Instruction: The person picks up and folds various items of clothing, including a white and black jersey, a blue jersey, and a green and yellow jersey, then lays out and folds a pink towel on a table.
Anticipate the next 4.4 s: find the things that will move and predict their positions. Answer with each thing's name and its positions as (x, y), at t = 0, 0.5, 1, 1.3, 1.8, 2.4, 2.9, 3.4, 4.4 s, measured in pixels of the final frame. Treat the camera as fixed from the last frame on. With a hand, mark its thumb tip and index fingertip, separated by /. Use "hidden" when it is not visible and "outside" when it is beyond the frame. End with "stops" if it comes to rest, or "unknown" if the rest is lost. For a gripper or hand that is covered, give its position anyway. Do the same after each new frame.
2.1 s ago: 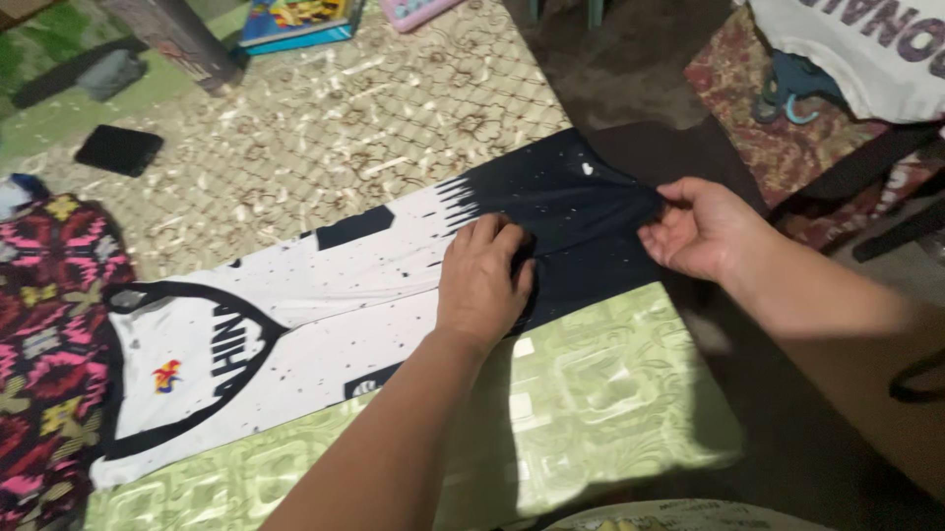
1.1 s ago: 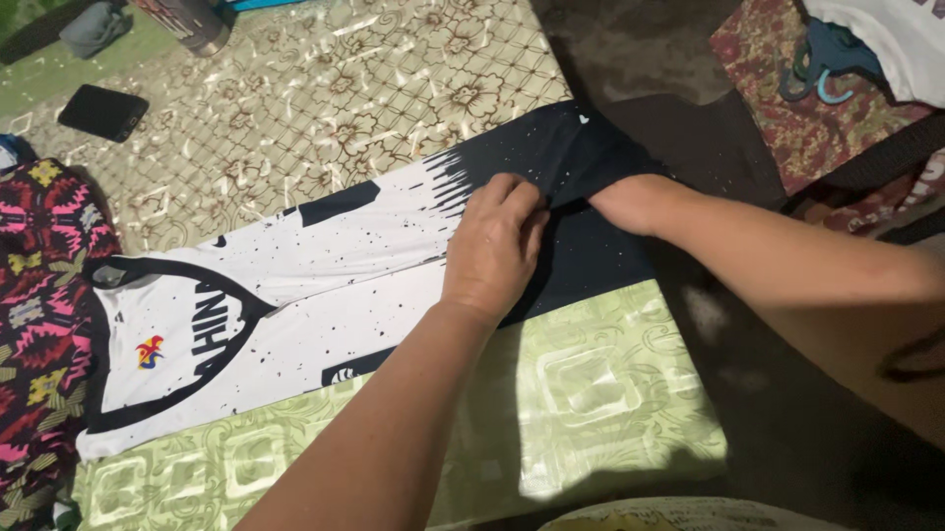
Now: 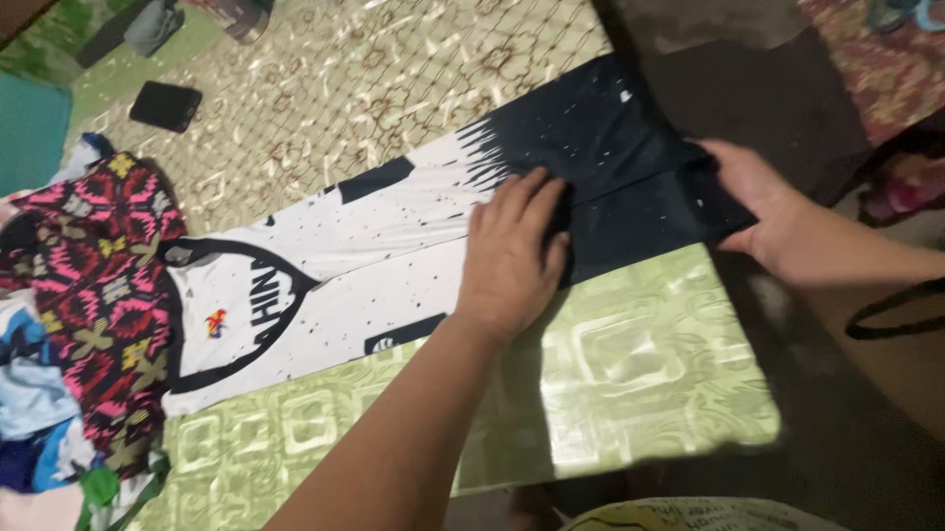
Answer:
white and black jersey: (428, 254) (461, 251) (398, 274) (416, 266) (330, 304) (304, 308) (286, 317) (169, 179) (242, 135)
left hand: (561, 239)/(555, 179) (620, 183)/(598, 137) (438, 248)/(407, 230) (423, 280)/(387, 233) (252, 304)/(275, 283) (219, 368)/(206, 317) (234, 334)/(185, 310) (198, 268)/(263, 287) (133, 182)/(134, 164)
right hand: (682, 137)/(654, 159) (723, 14)/outside (543, 189)/(555, 133) (583, 189)/(623, 142) (344, 197)/(348, 181) (322, 270)/(353, 221) (275, 282)/(287, 251) (122, 132)/(129, 128) (267, 77)/(260, 65)

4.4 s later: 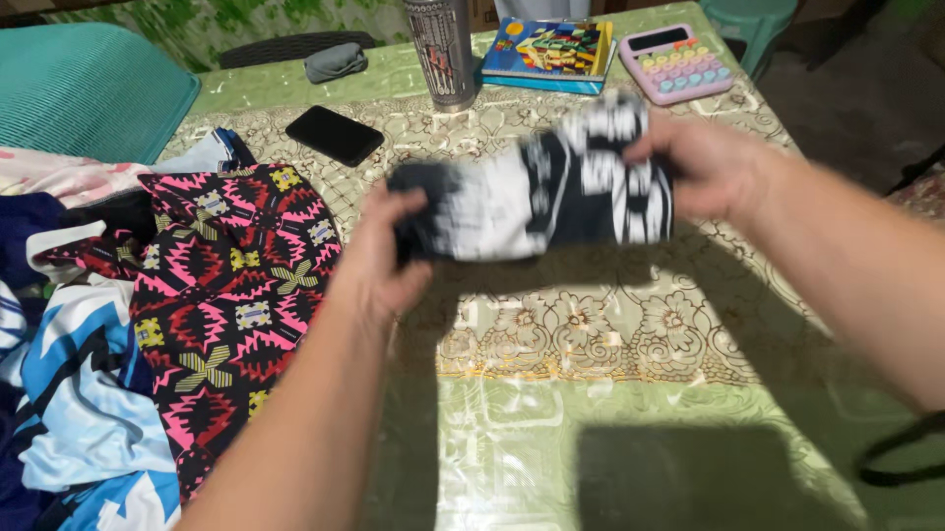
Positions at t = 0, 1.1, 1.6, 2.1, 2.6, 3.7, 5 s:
white and black jersey: (532, 192) (512, 173) stops
blue number 11 jersey: (66, 376) (66, 376) (61, 381) (18, 377) (322, 354) (794, 432) (718, 422)
black and pink patterned garment: (229, 295) (229, 295) (303, 312) (283, 281) stops
left hand: (419, 199)/(414, 179) (238, 481)/(178, 475) (190, 510)/(149, 461) (216, 415)/(199, 394) (485, 356)/(489, 306) (862, 408)/(817, 356) (524, 366)/(551, 366)
right hand: (621, 155)/(592, 139) (363, 411)/(360, 401) (300, 466)/(292, 421) (198, 363)/(164, 443) (599, 273)/(578, 302) outside (870, 333)/(844, 311)

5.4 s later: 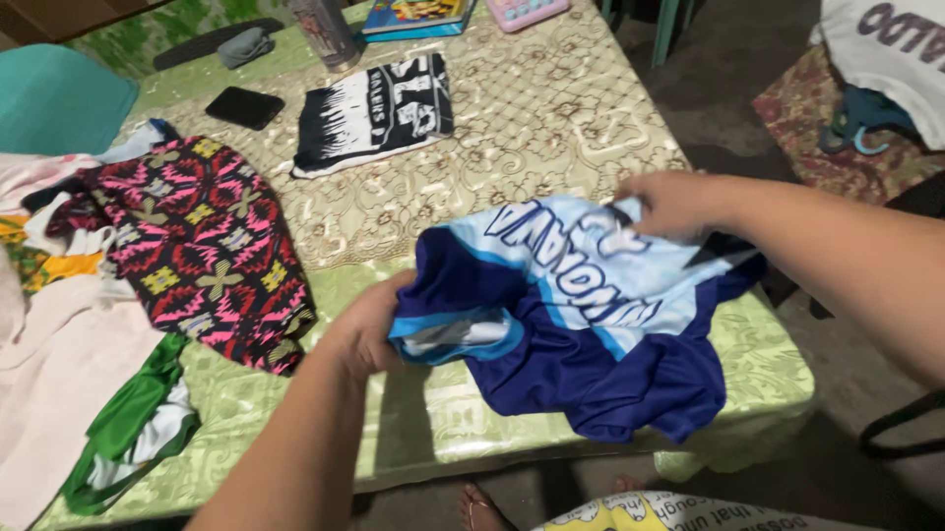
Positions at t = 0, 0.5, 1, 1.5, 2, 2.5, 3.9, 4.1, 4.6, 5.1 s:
blue number 11 jersey: (576, 302) (573, 261) (561, 287) (560, 287) (578, 276) (571, 273) (549, 252) (553, 263) (569, 271) (599, 303)
left hand: (429, 271)/(459, 291) (499, 245)/(447, 192) (452, 326)/(444, 317) (418, 248)/(399, 219) (414, 241)/(415, 234) (429, 176)/(423, 173) (464, 327)/(427, 326) (540, 438)/(514, 390) (470, 423)/(470, 399) (482, 375)/(473, 369)
right hand: (628, 234)/(618, 197) (730, 150)/(760, 118) (715, 277)/(735, 276) (676, 140)/(674, 131) (652, 198)/(652, 174) (633, 140)/(636, 144) (718, 353)/(736, 311) (727, 346)/(734, 325) (775, 376)/(758, 356) (744, 345)/(733, 315)

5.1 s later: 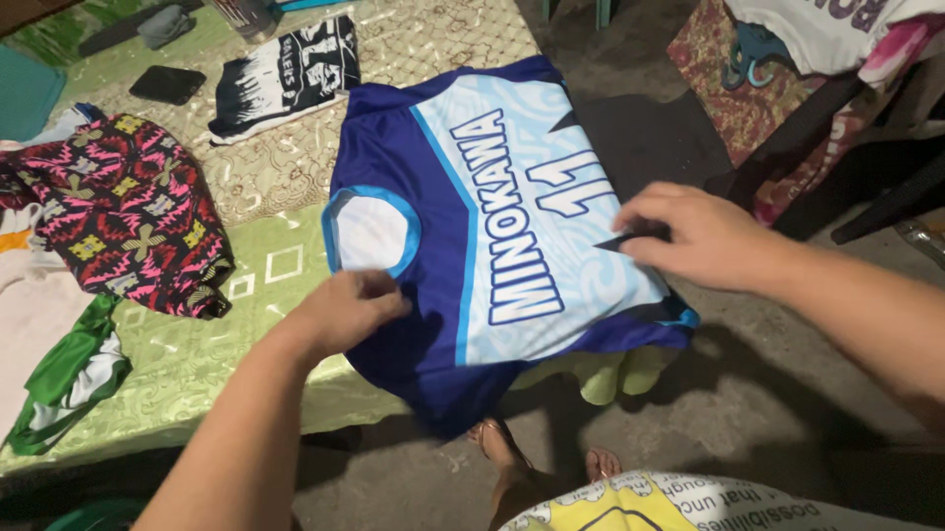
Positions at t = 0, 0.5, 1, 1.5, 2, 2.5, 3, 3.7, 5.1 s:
blue number 11 jersey: (502, 229) (517, 226) (513, 226) (506, 205) (505, 208) (505, 193) (521, 257) (525, 269) (397, 244)
left hand: (398, 307)/(395, 304) (367, 199)/(364, 202) (366, 104)/(358, 120) (361, 73)/(364, 85) (353, 87)/(349, 82) (325, 68)/(316, 32) (382, 252)/(403, 250) (392, 236)/(412, 194) (265, 211)/(241, 199)
right hand: (630, 255)/(624, 230) (594, 165)/(596, 157) (594, 61)/(590, 63) (557, 48)/(571, 50) (567, 60)/(577, 66) (581, 43)/(594, 31) (641, 176)/(633, 167) (468, 185)/(449, 169) (284, 179)/(275, 154)

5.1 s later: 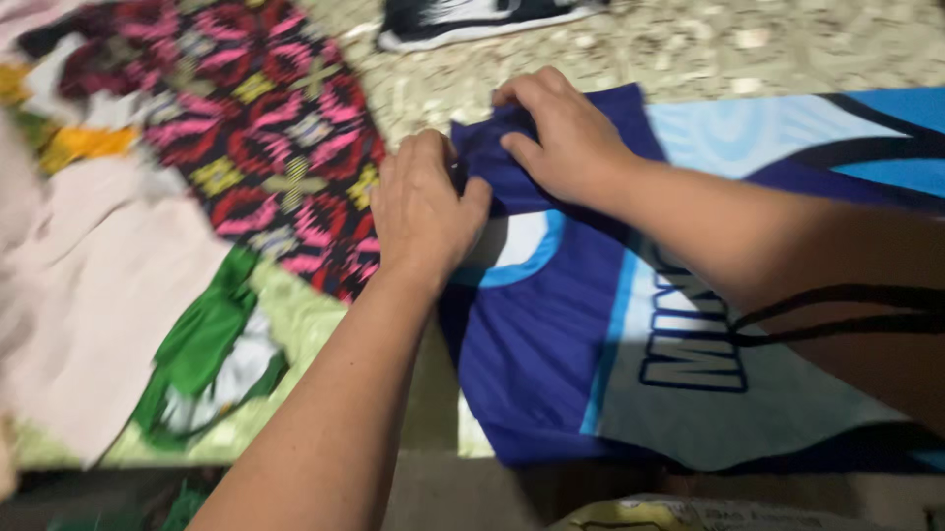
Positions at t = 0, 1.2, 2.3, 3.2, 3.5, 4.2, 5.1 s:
blue number 11 jersey: (664, 280) (736, 281) (730, 259) (742, 240) (740, 240) (718, 239) (731, 247)
left hand: (477, 187)/(444, 161) (546, 193)/(545, 191) (594, 421)/(568, 391) (516, 209)/(540, 201) (503, 197)/(538, 190) (504, 250)/(484, 217) (838, 279)/(886, 229)
right hand: (509, 144)/(506, 104) outside outside outside (717, 223)/(687, 284) (635, 230)/(616, 212) outside

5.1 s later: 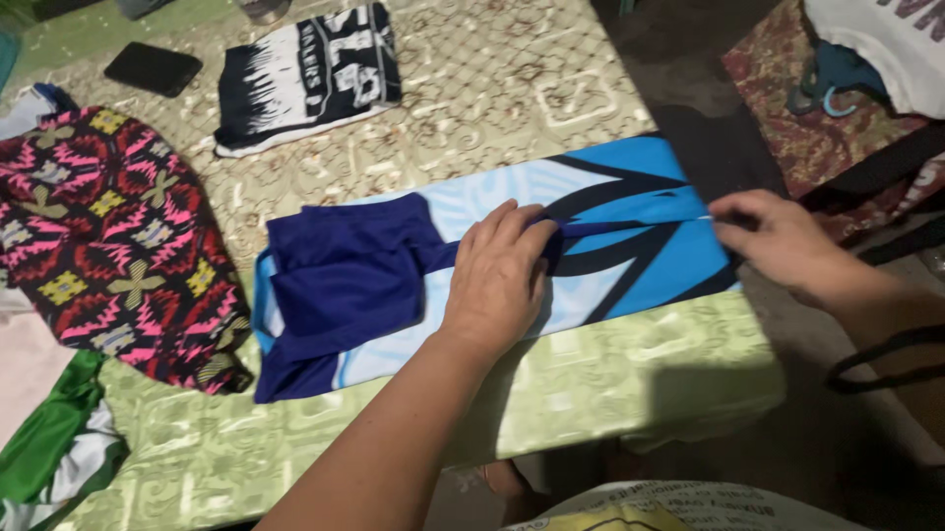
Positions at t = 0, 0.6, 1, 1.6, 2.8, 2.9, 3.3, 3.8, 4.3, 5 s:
blue number 11 jersey: (495, 258) (522, 256) (509, 256) (510, 261) (484, 269) (481, 269) (489, 268) (481, 264) (519, 263) (443, 270)
left hand: (539, 267)/(551, 223) (633, 244)/(652, 215) (679, 275)/(673, 211) (698, 296)/(701, 267) (504, 240)/(501, 238) (507, 254)/(498, 238) (542, 290)/(502, 280) (475, 306)/(451, 271) (559, 256)/(526, 219) (372, 297)/(349, 261)
right hand: (714, 229)/(711, 213) (727, 172)/(718, 185) (701, 176)/(716, 156) (717, 223)/(694, 229) (631, 201)/(647, 168) (630, 220)/(647, 182) (615, 184)/(639, 137) (629, 181)/(635, 169) (688, 166)/(648, 162) (500, 230)/(518, 233)

